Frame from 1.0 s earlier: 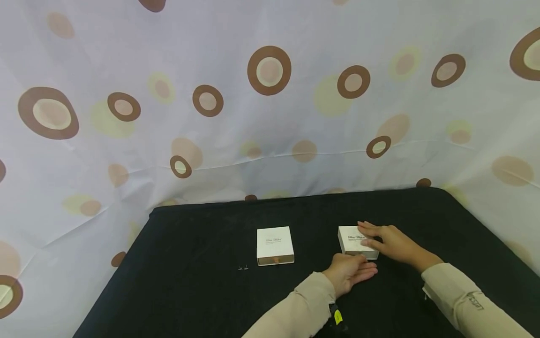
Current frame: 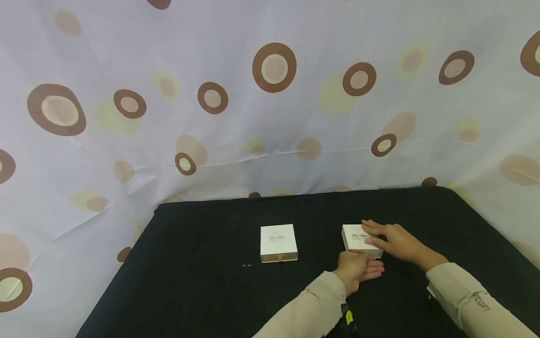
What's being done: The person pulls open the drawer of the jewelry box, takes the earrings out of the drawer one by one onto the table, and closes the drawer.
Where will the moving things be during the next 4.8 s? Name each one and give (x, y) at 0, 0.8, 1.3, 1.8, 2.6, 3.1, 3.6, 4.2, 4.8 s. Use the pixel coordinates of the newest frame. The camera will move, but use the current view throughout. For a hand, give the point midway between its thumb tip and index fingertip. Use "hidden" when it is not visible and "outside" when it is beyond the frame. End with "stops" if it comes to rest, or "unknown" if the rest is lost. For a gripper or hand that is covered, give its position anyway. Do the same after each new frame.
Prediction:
left hand: (376, 254) (376, 255) (375, 255) (376, 257) (377, 259) (377, 261) (377, 262) (378, 263) (379, 266)

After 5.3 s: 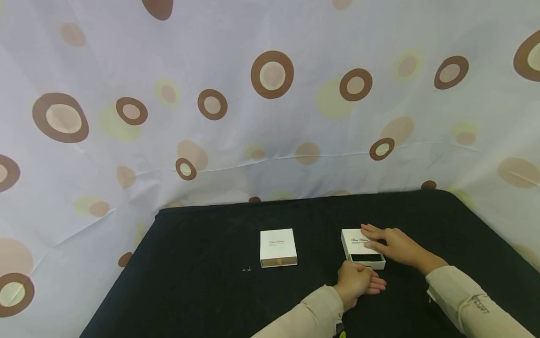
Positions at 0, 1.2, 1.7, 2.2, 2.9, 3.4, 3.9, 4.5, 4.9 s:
left hand: (379, 270) (381, 274) (382, 275) (383, 279) (384, 282) (384, 283) (384, 283) (386, 284) (386, 296)

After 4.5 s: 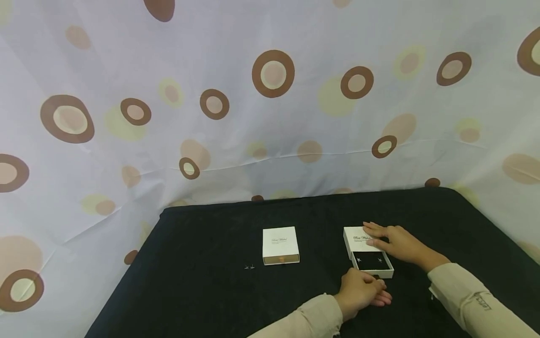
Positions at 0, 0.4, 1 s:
left hand: (389, 282) (389, 294) unknown

